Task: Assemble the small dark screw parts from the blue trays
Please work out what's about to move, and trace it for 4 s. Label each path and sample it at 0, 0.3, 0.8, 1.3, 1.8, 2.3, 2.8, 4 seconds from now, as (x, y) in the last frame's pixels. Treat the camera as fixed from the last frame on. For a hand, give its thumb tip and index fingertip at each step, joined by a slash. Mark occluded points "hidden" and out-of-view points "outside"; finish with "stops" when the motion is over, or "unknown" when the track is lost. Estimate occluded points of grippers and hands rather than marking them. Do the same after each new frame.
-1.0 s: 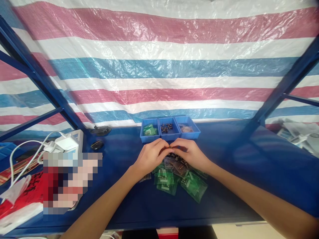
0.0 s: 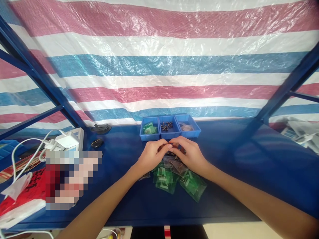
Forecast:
left hand: (171, 144)/(167, 152) (169, 143)/(163, 154) (161, 145)/(165, 144) (168, 152)/(168, 152) (166, 147)/(166, 149) (167, 146)/(167, 151) (167, 151)/(168, 147) (167, 147)/(166, 149)
right hand: (171, 147)/(169, 146) (170, 146)/(169, 149) (173, 138)/(174, 140) (171, 149)/(171, 152) (169, 150)/(169, 151) (169, 149)/(171, 152) (169, 149)/(170, 152) (171, 145)/(167, 146)

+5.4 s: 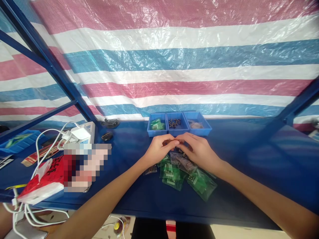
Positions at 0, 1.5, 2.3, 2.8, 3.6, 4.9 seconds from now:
left hand: (179, 141)/(178, 146) (172, 146)/(173, 146) (176, 141)/(176, 143) (176, 144)/(175, 143) (175, 142)/(178, 139) (178, 144)/(177, 140)
right hand: (179, 143)/(175, 142) (179, 147)/(178, 148) (178, 144)/(176, 147) (180, 142)/(177, 146) stops

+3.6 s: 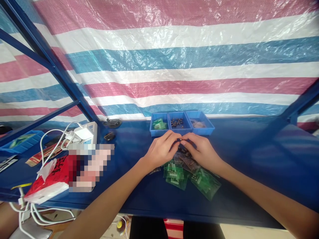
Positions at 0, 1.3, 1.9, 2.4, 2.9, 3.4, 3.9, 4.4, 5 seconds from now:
left hand: (179, 142)/(181, 139) (181, 144)/(181, 140) (182, 140)/(182, 144) (181, 138)/(179, 149) (181, 142)/(183, 141) (180, 141)/(186, 138) (180, 137)/(180, 140) (181, 136)/(181, 141) (175, 144)/(178, 142)

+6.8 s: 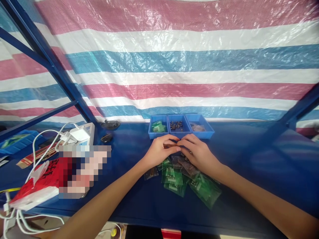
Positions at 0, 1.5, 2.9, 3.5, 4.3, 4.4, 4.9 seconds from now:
left hand: (182, 148)/(181, 142) (182, 146)/(180, 145) (182, 147)/(180, 143) (173, 147)/(175, 144) (172, 148)/(173, 147) (171, 151)/(171, 147) (162, 164)/(162, 152)
right hand: (180, 147)/(177, 148) (184, 145)/(179, 140) (178, 144)/(179, 148) (183, 135)/(182, 136) (181, 155)/(180, 155) (181, 154)/(180, 155) (177, 159)/(176, 159)

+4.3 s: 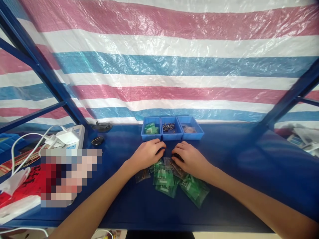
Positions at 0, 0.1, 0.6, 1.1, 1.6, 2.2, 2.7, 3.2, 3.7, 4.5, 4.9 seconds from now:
small clear plastic bag: hidden hidden hidden hidden (167, 152) (174, 143) (172, 145) (170, 145) (173, 146) (174, 142) (174, 140)
left hand: (165, 150)/(166, 149) (164, 153)/(164, 150) (155, 167)/(155, 155) (159, 148)/(156, 145) (170, 144)/(164, 147) (171, 151)/(171, 134) (172, 155)/(175, 136) (168, 148)/(171, 140) (170, 150)/(172, 146) (172, 150)/(171, 143) (169, 147)/(170, 148)
right hand: (173, 157)/(173, 157) (174, 157)/(173, 157) (170, 161)/(169, 161) (169, 161)/(168, 162) (171, 158)/(173, 149) (176, 146)/(176, 149) (175, 149)/(176, 154) (176, 146)/(173, 149) (180, 144)/(174, 142) (176, 145)/(176, 151) (174, 149)/(172, 147)

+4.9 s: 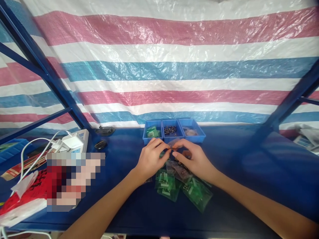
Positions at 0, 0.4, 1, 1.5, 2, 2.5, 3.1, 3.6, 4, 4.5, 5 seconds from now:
small green circuit board bag: (161, 161) (161, 161) (161, 161) (160, 158) (161, 148) (165, 153) (166, 154) (167, 148) (170, 149) stops
small clear plastic bag: (174, 143) (188, 128) (188, 132) stops
left hand: (169, 150)/(170, 150) (162, 145)/(164, 144) (164, 154)/(165, 149) (165, 159)/(165, 152) (163, 143)/(163, 142) (168, 145)/(169, 147) (167, 146)/(168, 144) (167, 145)/(171, 145) (170, 148)/(167, 153) (169, 151)/(169, 143) (169, 153)/(173, 145)
right hand: (174, 151)/(173, 150) (192, 130)/(190, 126) (176, 158)/(174, 159) (173, 161)/(172, 162) (174, 157)/(169, 148) (177, 153)/(173, 151) (177, 156)/(172, 151) (180, 148)/(177, 150) (178, 147)/(182, 152) (180, 145)/(177, 140) (178, 145)/(173, 137)

